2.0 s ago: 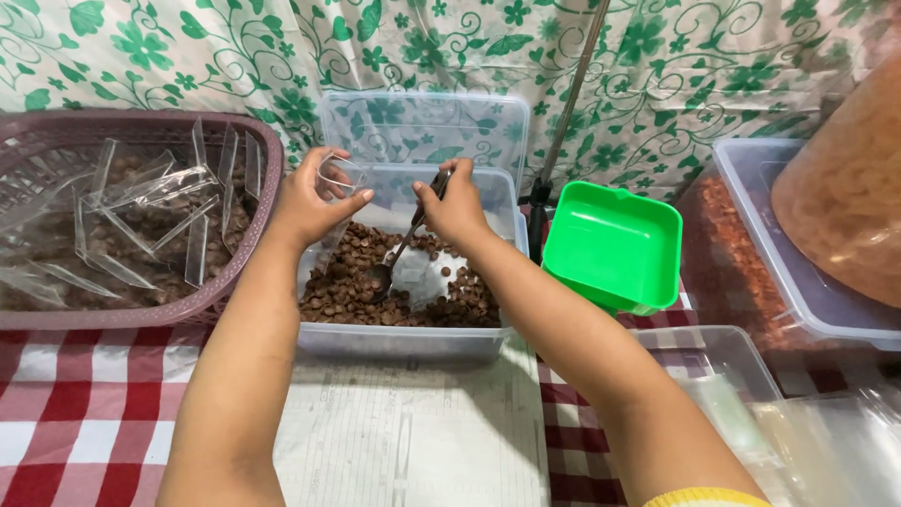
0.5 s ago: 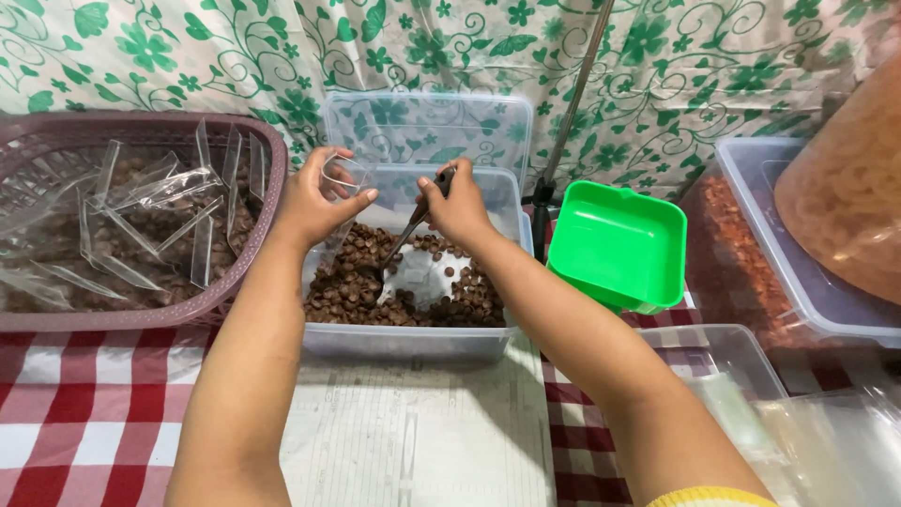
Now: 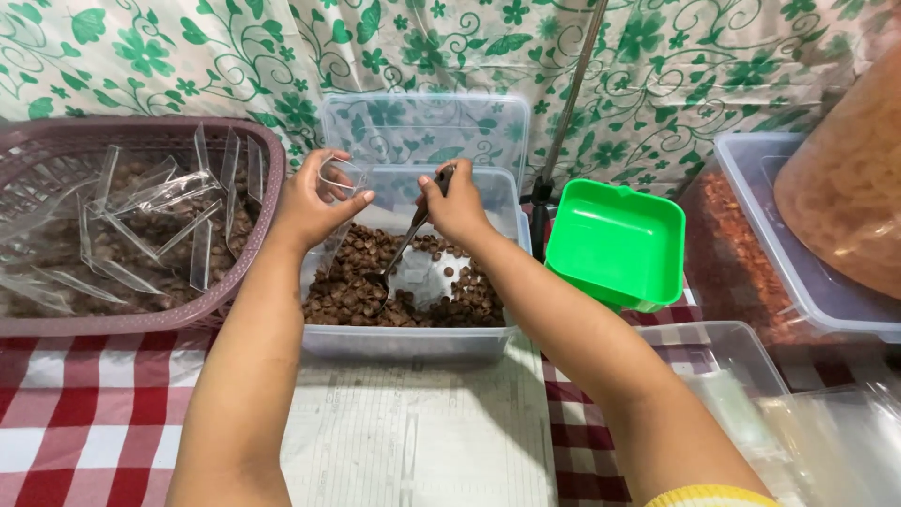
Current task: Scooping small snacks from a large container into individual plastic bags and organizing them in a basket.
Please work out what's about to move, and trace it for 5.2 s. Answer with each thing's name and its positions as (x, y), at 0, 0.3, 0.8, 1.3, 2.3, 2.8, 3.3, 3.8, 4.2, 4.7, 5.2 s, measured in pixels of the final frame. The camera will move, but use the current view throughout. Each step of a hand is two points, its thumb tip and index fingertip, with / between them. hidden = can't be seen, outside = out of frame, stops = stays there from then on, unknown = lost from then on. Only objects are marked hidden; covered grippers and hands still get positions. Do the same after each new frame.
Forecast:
long metal spoon with black handle: (412, 231) (415, 229) (433, 214) (499, 113) (332, 219) (417, 224) (390, 228) (410, 200) (445, 162) (534, 124) (538, 118)
small clear plastic bag: (336, 210) (336, 210) (335, 210) (345, 228) (341, 220) (333, 204) (338, 208) (324, 201) (327, 225) (359, 259) (391, 262)
left hand: (368, 199)/(345, 161) (368, 198)/(344, 162) (368, 196)/(343, 160) (383, 225)/(371, 188) (381, 208)/(361, 171) (368, 188)/(339, 155) (369, 191)/(342, 156) (354, 169)/(324, 136) (329, 175)/(303, 137) (389, 230)/(344, 195) (429, 256)/(390, 213)
right hand: (424, 175)/(439, 174) (433, 165)/(448, 160) (468, 130)/(478, 130) (578, 16)/(590, 32) (326, 266)/(345, 282) (393, 194)/(401, 174) (390, 194)/(410, 178) (447, 152)/(478, 153) (491, 99)/(507, 99) (613, 38)/(626, 39) (633, 27)/(648, 28)

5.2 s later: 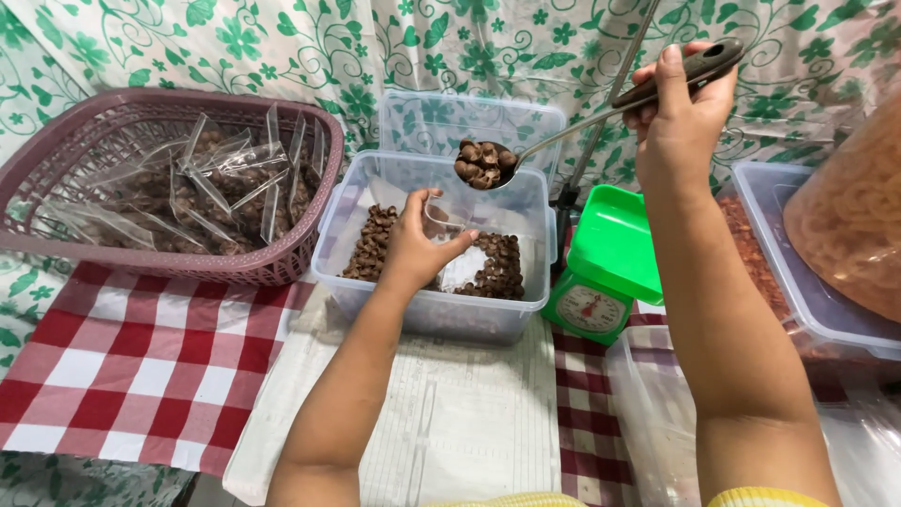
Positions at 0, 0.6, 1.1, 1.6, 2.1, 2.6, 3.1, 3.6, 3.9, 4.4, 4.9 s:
long metal spoon with black handle: (583, 123) (518, 160) (452, 236) (512, 155) (484, 213) (475, 229) (474, 231) (485, 212) (498, 182) (576, 123) (555, 129)
left hand: (473, 233)/(441, 195) (473, 235)/(434, 198) (449, 234)/(431, 203) (463, 232)/(425, 199) (466, 231)/(427, 200) (466, 232)/(427, 200) (464, 230)/(426, 199) (461, 231)/(423, 200) (460, 231)/(423, 200) (459, 227)/(426, 198) (462, 233)/(426, 199)
right hand: (673, 52)/(685, 55) (539, 128)/(579, 109) (424, 297)/(427, 288) (511, 128)/(531, 122) (469, 193)/(484, 174) (469, 197)/(482, 182) (477, 191)/(489, 187) (524, 162)/(538, 161) (546, 132)/(563, 134) (650, 64)/(666, 68) (631, 50)/(649, 55)

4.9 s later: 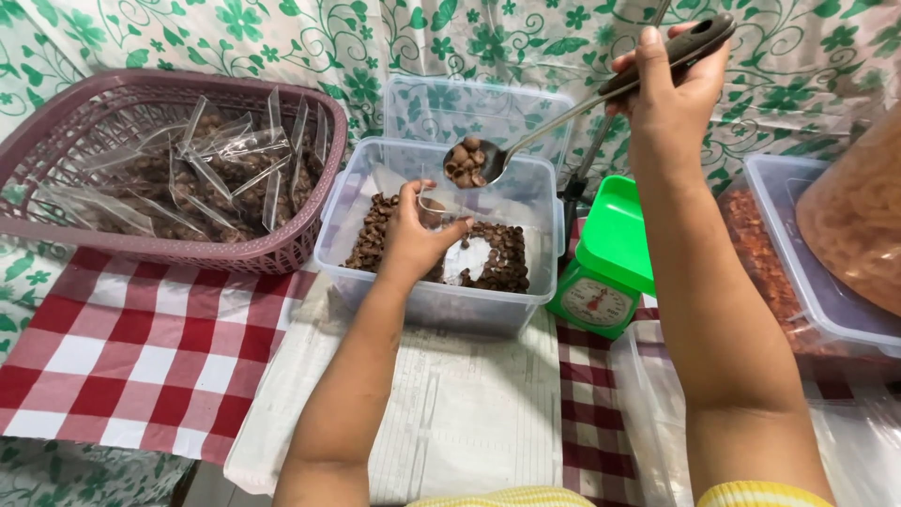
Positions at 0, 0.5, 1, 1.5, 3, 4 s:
long metal spoon with black handle: (570, 115) (498, 149) (512, 140) (473, 212) (487, 187) (570, 102)
right hand: (654, 33)/(672, 38) (502, 129)/(532, 111) (515, 153)/(552, 143) (468, 200)/(471, 175) (522, 145)/(536, 147) (649, 25)/(672, 24)

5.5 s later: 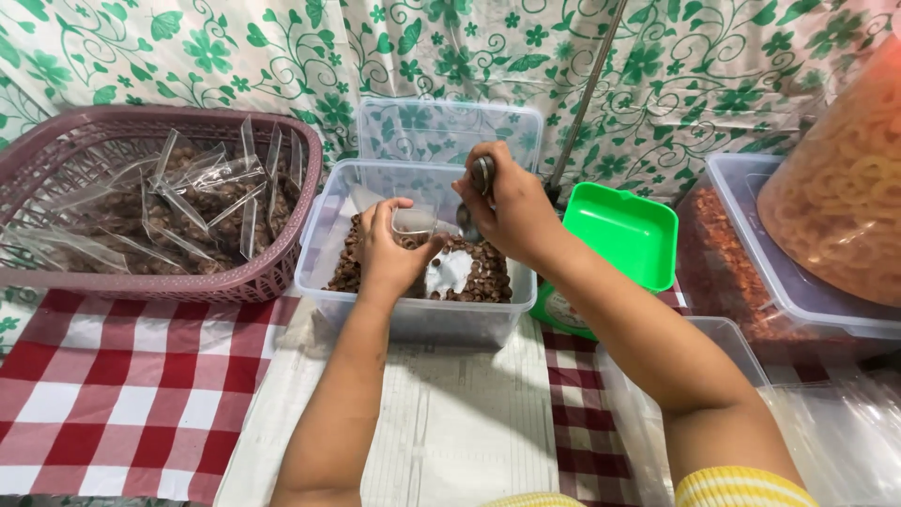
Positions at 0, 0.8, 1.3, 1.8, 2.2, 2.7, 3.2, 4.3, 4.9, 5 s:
long metal spoon with black handle: (474, 197) (453, 234) (467, 217) stops
right hand: (463, 182)/(476, 170) (447, 205)/(463, 200) (498, 177)/(513, 175) stops

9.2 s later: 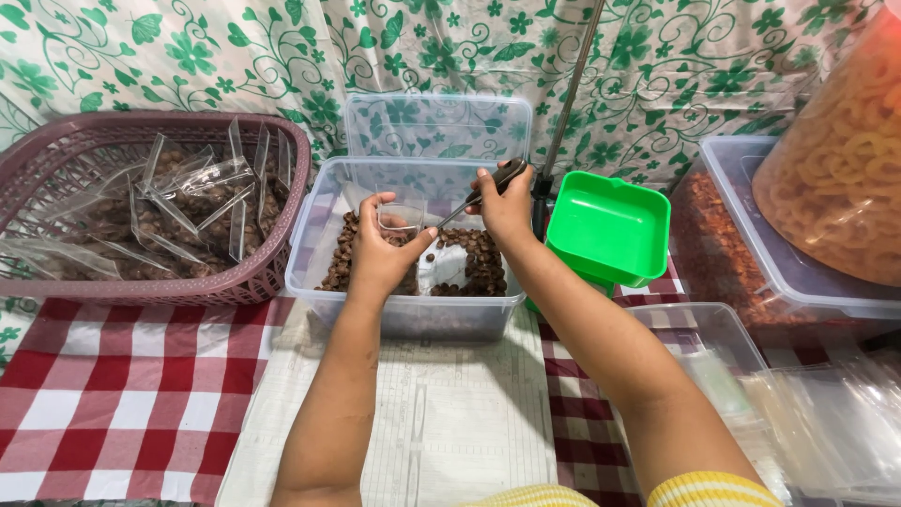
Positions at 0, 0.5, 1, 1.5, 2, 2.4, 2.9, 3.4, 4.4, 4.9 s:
long metal spoon with black handle: (459, 210) (459, 211) (459, 210) (459, 210) (459, 209) (480, 175) (547, 108) (513, 121) (421, 191) (477, 254)
left hand: (433, 234)/(390, 200) (433, 234)/(390, 200) (433, 233)/(389, 200) (433, 233)/(390, 200) (432, 233)/(389, 201) (432, 235)/(390, 202) (431, 235)/(394, 204) (432, 237)/(394, 204) (438, 237)/(394, 204) (424, 219)/(365, 189)
right hand: (486, 169)/(500, 167) (488, 169)/(502, 165) (488, 170)/(502, 167) (489, 170)/(503, 166) (491, 169)/(505, 165) (525, 133)/(546, 130) (620, 41)/(643, 41) (570, 38)/(596, 31) (419, 225)/(433, 201) (470, 237)/(494, 216)

